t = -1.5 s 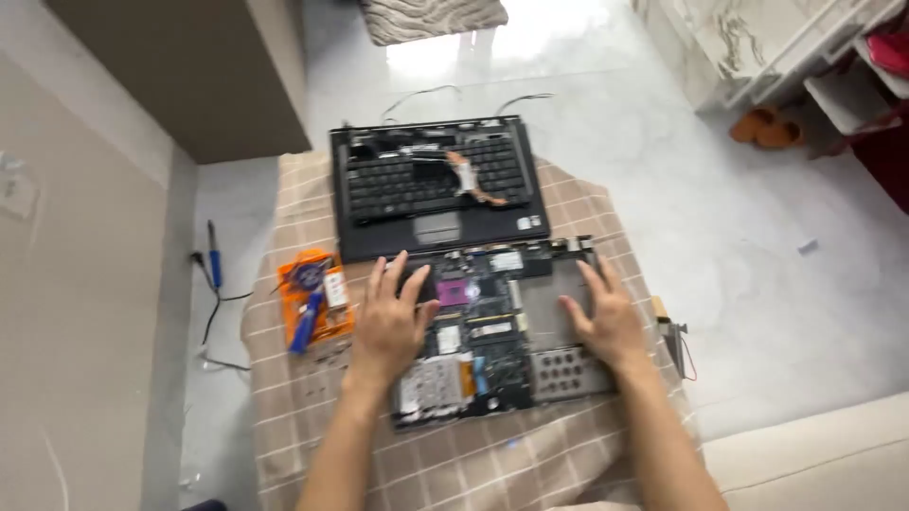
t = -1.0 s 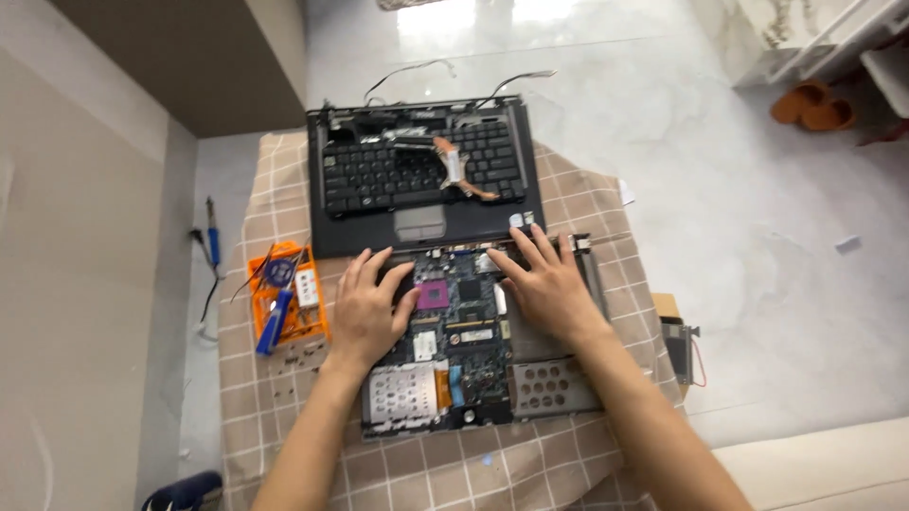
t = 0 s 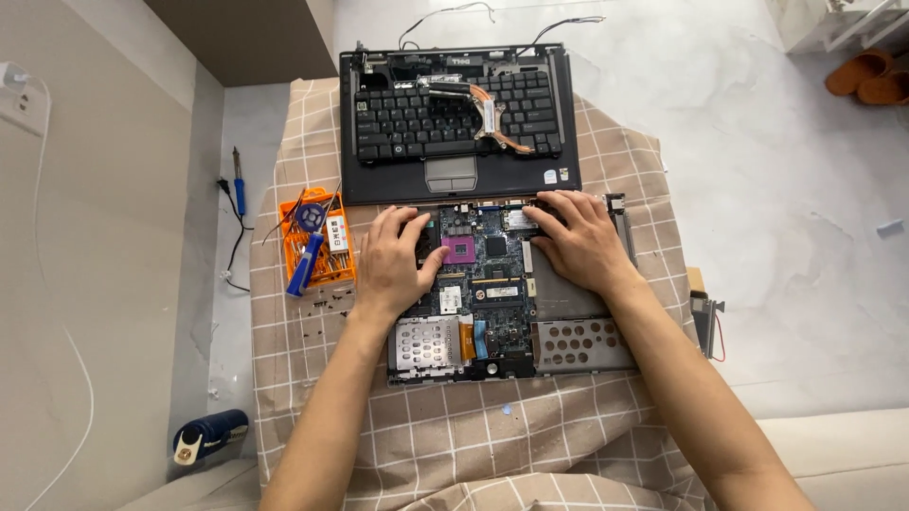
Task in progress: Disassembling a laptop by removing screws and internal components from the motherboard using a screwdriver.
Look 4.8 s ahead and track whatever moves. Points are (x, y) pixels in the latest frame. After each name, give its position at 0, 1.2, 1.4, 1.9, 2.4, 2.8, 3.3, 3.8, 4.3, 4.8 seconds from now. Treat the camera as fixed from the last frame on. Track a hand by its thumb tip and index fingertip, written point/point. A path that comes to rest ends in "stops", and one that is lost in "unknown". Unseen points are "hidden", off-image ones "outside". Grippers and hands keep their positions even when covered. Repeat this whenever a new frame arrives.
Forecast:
blue-handled screwdriver: (305, 263) (273, 249) (264, 294) (300, 371) (297, 392) (306, 383) (312, 388) (292, 419) (333, 418) (349, 409)
left hand: (446, 251)/(427, 217) (289, 259)/(281, 241) (300, 294)/(292, 278) (324, 369)/(315, 358) (317, 382)/(314, 368) (322, 377)/(321, 363) (334, 389)/(324, 375) (307, 402)/(308, 397) (341, 409)/(347, 400) (350, 403)/(353, 397)
right hand: (531, 238)/(529, 209) (529, 239)/(521, 211) (531, 239)/(522, 212) (420, 376)/(419, 324) (419, 374)/(420, 325) (426, 374)/(419, 324) (427, 375)/(415, 335) (424, 387)/(412, 379) (424, 387)/(421, 370) (414, 386)/(407, 366)

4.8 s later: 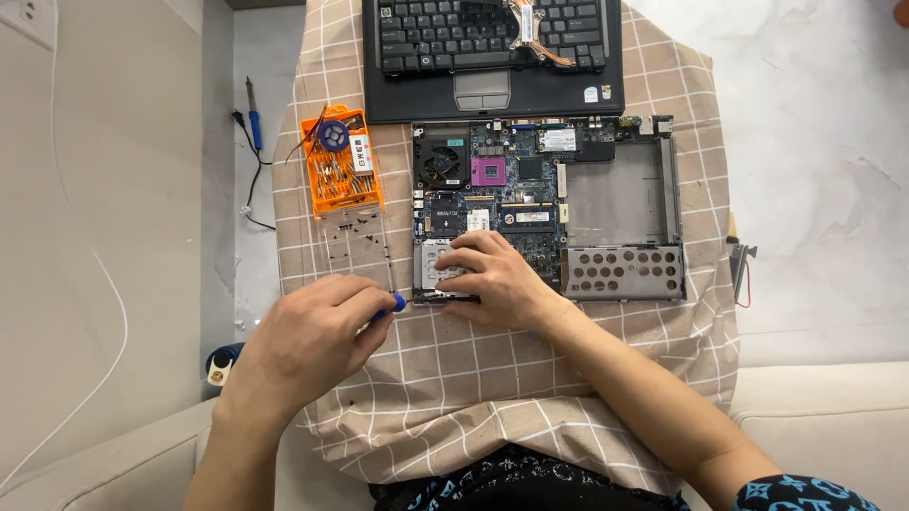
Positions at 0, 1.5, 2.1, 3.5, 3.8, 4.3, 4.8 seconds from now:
left hand: (385, 314)/(388, 308) (406, 312)/(431, 279) (442, 286)/(401, 290) (454, 274)/(401, 290) (407, 309)/(418, 295) (407, 317)/(455, 292) (447, 285)/(411, 297)
right hand: (444, 309)/(437, 288) (425, 300)/(437, 293) (437, 304)/(431, 293) (426, 289)/(433, 281) (424, 320)/(404, 287) (436, 282)/(412, 282) (425, 313)/(420, 287)

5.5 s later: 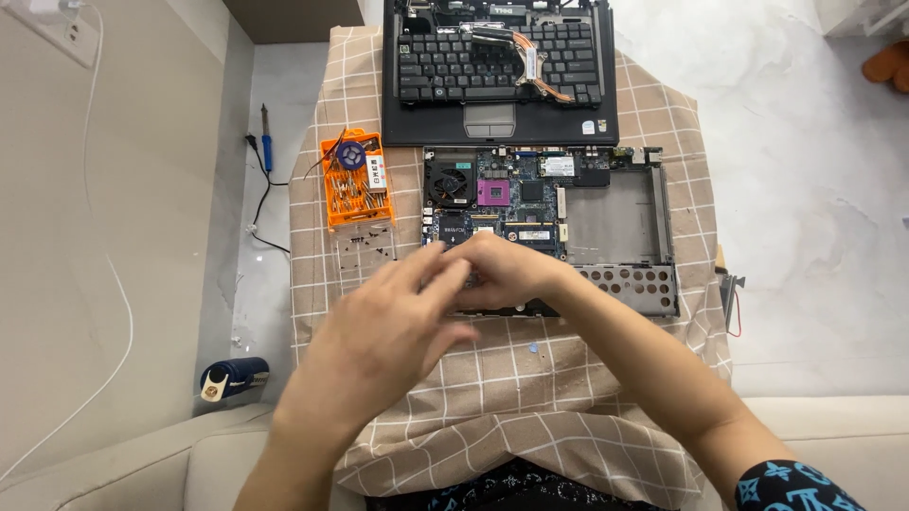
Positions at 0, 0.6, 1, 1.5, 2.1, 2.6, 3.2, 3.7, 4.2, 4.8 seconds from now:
blue-handled screwdriver: hidden hidden (437, 306) (431, 299) (399, 302) (289, 309) (299, 310) (480, 161) (532, 159) (533, 159)
perforated metal card cage with orange ribbon cable: (462, 280) (462, 280) (462, 280) (462, 280) (462, 280) (462, 280) (462, 280) (462, 280) (462, 280) (478, 252)
left hand: (477, 343)/(462, 264) (454, 319)/(440, 292) (475, 319)/(410, 329) (444, 313)/(402, 316) (409, 304)/(366, 324) (284, 317)/(252, 316) (296, 319)/(267, 317) (467, 191)/(451, 194) (517, 165)/(519, 148) (514, 167)/(524, 146)
right hand: (441, 306)/(436, 292) (443, 302)/(435, 293) (439, 320)/(430, 292) (455, 302)/(436, 288) (439, 310)/(427, 283) (361, 249)/(365, 243) (365, 224)/(357, 211) (518, 262)/(518, 220) (520, 268)/(524, 224) (483, 297)/(481, 253)

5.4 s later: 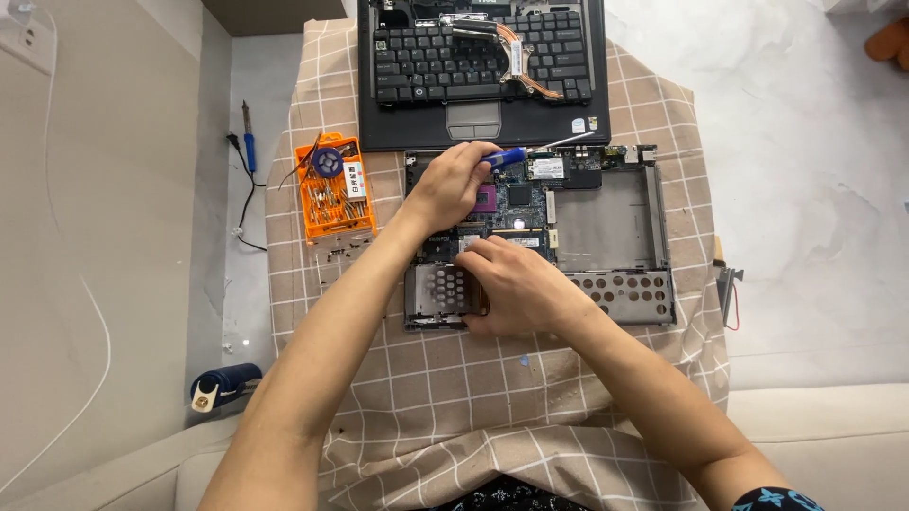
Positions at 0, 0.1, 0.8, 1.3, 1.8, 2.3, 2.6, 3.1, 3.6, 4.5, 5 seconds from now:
left hand: (489, 162)/(499, 149) (489, 161)/(499, 149) (492, 160)/(502, 149) (493, 167)/(498, 152) (493, 166)/(499, 153) (498, 165)/(491, 163) stops
right hand: (474, 323)/(461, 264) (477, 320)/(460, 261) (491, 318)/(487, 268) (506, 315)/(501, 277) (513, 302)/(500, 290) (503, 299)/(509, 287) (508, 313)/(510, 295) (501, 309)/(508, 299) (496, 300)/(499, 287) (500, 314)/(517, 306) (517, 322)/(509, 294)

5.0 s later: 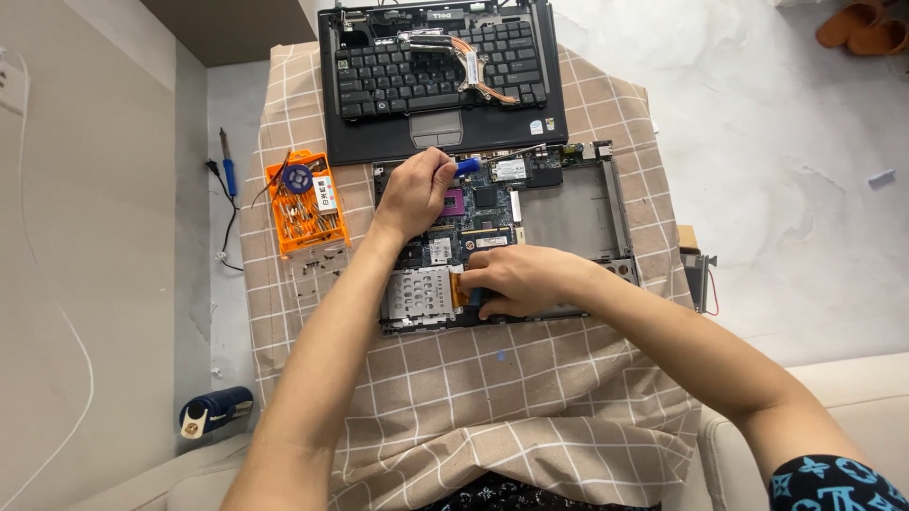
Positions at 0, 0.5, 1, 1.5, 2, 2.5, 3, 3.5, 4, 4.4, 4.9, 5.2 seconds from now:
blue-handled screwdriver: (467, 166) (468, 167) (467, 167) (467, 167) (466, 167) (464, 169) (472, 179) (470, 184) (455, 186) stops
perforated metal card cage with orange ribbon cable: (422, 294) (422, 294) (422, 294) (421, 297) (433, 297) (452, 279) (521, 270) (537, 216) (482, 213) (473, 244) (469, 228) (477, 231)
left hand: (455, 162)/(449, 173) (456, 163)/(450, 173) (456, 165)/(450, 172) (453, 163)/(448, 173) (453, 165)/(447, 174) (453, 164)/(447, 175) (464, 178)/(454, 172) (459, 168)/(459, 163) (482, 253)/(473, 228) (435, 242)/(459, 243) (430, 226)/(438, 201) (454, 247)/(465, 223)
right hand: (484, 316)/(475, 291) (474, 314)/(468, 292) (471, 308)/(468, 305) (471, 314)/(474, 312) (482, 322)/(484, 295) (493, 251)/(480, 245) (530, 230)/(552, 241) (543, 197)/(553, 194) (523, 211)/(522, 181) (501, 227)/(505, 179) (499, 235)/(500, 197) (506, 233)/(515, 219)

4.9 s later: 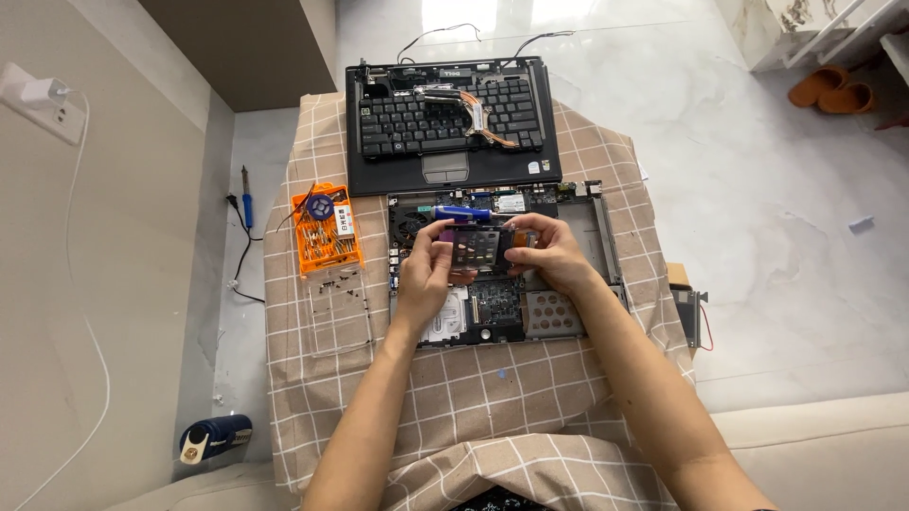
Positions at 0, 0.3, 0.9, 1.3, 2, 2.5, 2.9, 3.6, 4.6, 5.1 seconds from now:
blue-handled screwdriver: (463, 213) (463, 213) (463, 213) (463, 213) (463, 213) (463, 213) (463, 213) (469, 218) (456, 230) (432, 231)
perforated metal card cage with orange ribbon cable: (476, 248) (483, 251) (487, 241) (487, 241) (490, 253) (519, 191) (531, 104) (516, 111) stops
left hand: (443, 244)/(450, 223) (464, 260)/(473, 243) (473, 272)/(484, 245) (475, 264)/(461, 238) (471, 260)/(480, 255) (480, 259)/(471, 232) (483, 263)/(471, 236) (488, 265)/(483, 251) (442, 244)/(440, 229) (428, 242)/(423, 229)
right hand: (503, 255)/(504, 222) (509, 253)/(517, 241) (526, 247)/(517, 237) (514, 250)/(515, 201) (518, 254)/(504, 224) (547, 185)/(551, 178) (556, 119)/(572, 113) (498, 219)/(498, 217) (489, 227)/(500, 222) (484, 269)/(488, 245)

